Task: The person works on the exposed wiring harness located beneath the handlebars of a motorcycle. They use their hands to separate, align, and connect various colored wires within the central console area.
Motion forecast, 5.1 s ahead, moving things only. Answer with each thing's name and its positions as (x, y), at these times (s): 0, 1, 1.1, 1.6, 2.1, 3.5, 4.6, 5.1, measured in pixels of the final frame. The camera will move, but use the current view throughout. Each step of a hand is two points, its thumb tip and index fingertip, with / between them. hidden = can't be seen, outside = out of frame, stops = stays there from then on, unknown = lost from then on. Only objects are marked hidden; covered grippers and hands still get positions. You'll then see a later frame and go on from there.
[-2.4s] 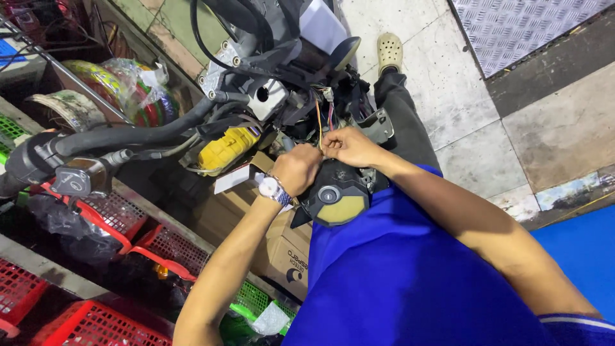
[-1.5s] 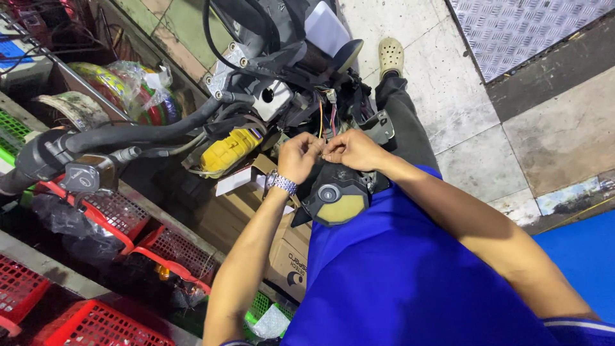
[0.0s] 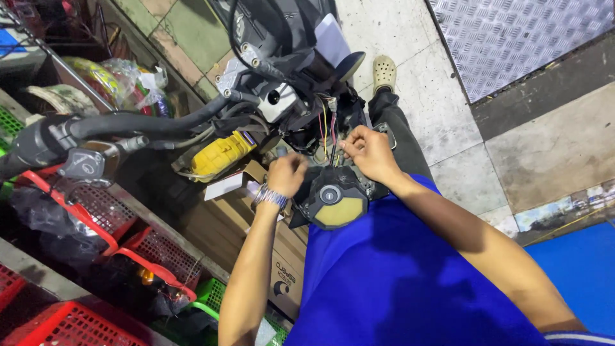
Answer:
left hand: (308, 162)/(306, 161) (327, 151)/(331, 147) (327, 150)/(331, 145) (331, 151)/(330, 139) (322, 156)/(322, 158) (328, 154)/(320, 156) (299, 155)/(298, 151) (321, 152)/(321, 142)
right hand: (341, 144)/(346, 145) (331, 160)/(332, 162) (331, 161)/(332, 164) (329, 166)/(334, 163) (328, 166)/(334, 163) (326, 167)/(333, 164) (321, 169)/(325, 166) (322, 170)/(327, 166)

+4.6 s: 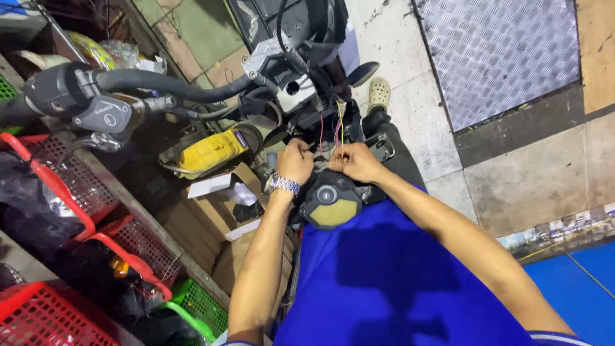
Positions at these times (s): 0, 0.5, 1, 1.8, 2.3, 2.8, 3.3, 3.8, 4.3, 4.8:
left hand: (307, 151)/(305, 148) (327, 151)/(328, 142) (326, 157)/(321, 166) (305, 152)/(301, 151) (333, 148)/(327, 152) (324, 162)/(318, 172) (315, 165)/(310, 171) (322, 162)/(314, 152) (322, 160)/(320, 157) (306, 177)/(306, 174)

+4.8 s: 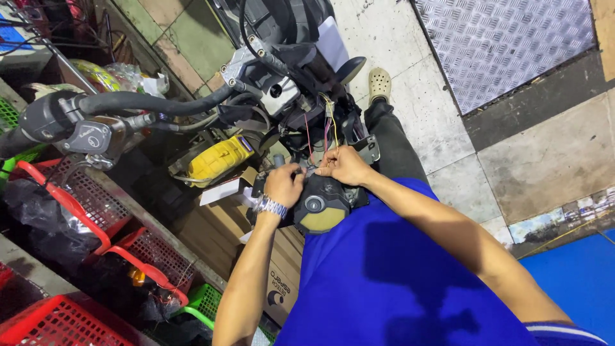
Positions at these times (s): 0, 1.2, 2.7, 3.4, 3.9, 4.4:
left hand: (303, 175)/(303, 172) (330, 153)/(322, 153) (316, 153)/(314, 151) (289, 186)/(286, 192) (320, 172)/(315, 172) (296, 166)/(289, 168)

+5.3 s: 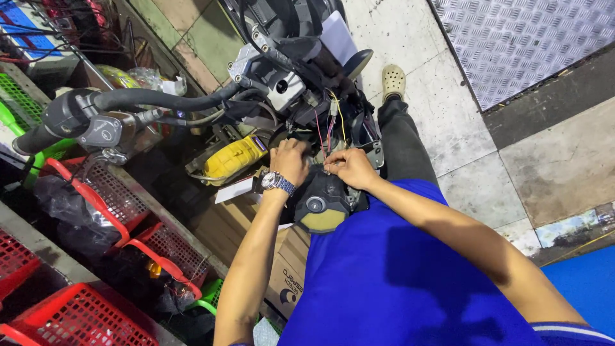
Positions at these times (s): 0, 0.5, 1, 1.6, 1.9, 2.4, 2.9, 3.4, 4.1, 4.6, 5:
left hand: (307, 160)/(307, 151) (324, 166)/(323, 160) (325, 169)/(322, 163) (319, 160)/(316, 167) (323, 163)/(317, 162) (321, 168)/(320, 167) (325, 169)/(321, 172) (333, 161)/(332, 164) (326, 177)/(326, 191) (323, 131)/(322, 122) (334, 112)/(333, 108)
right hand: (326, 169)/(324, 163) (328, 167)/(326, 164) (328, 166)/(326, 163) (326, 170)/(324, 165) (327, 170)/(326, 166) (327, 171)/(327, 167) (330, 173)/(328, 171) (336, 178)/(336, 176) (339, 176)/(341, 166) (338, 158)/(337, 145) (332, 113)/(338, 104)

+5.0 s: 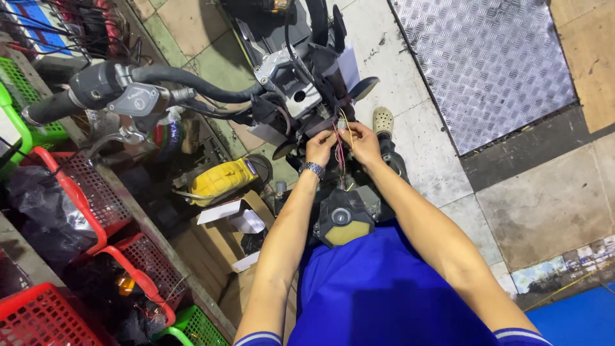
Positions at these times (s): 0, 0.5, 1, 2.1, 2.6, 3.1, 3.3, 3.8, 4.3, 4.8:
left hand: (337, 132)/(336, 129) (336, 131)/(335, 130) (337, 135)/(336, 133) (341, 116)/(342, 127) (346, 117)/(342, 126) (342, 123)/(343, 125) (341, 118)/(347, 120) (346, 125)/(347, 126) (348, 122)/(348, 128) (313, 214)/(313, 208)
right hand: (339, 129)/(344, 123) (345, 122)/(341, 122) (344, 116)/(348, 131) (344, 115)/(345, 124) (344, 118)/(346, 130) (368, 125)/(370, 139) (360, 138)/(361, 142) (342, 142)/(342, 148) (353, 153)/(352, 157) (365, 224)/(363, 199)

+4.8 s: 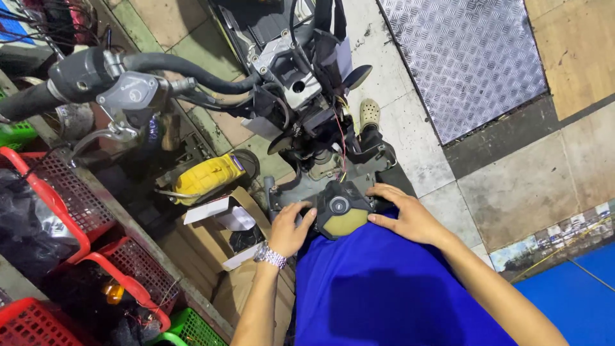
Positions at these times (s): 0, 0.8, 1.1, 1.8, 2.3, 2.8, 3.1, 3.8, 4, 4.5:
bundle of colored wires with connector: (342, 133) (342, 133) (342, 133) (335, 145) (337, 141) (338, 140) (343, 134) (345, 120) stops
black motorcycle headlight cowl with yellowish panel: (336, 192) (336, 204) (338, 204) (349, 197) (349, 197) (349, 197) (349, 197) (358, 196) (355, 203) (354, 217)
left hand: (314, 211)/(313, 204) (303, 145)/(294, 149) (306, 152)/(311, 151) (329, 159)/(327, 158) (319, 135)/(320, 138) (317, 140)/(320, 138) (313, 145)/(308, 144) (326, 231)/(309, 214) (324, 240)/(305, 218) (333, 246)/(313, 236)
right hand: (369, 218)/(366, 193) (342, 186)/(340, 176) (344, 178)/(345, 166) (320, 147)/(321, 145) (326, 147)/(323, 144) (326, 146)/(327, 144) (332, 160)/(335, 148) (401, 200)/(405, 169) (402, 212)/(406, 182) (393, 229)/(401, 213)

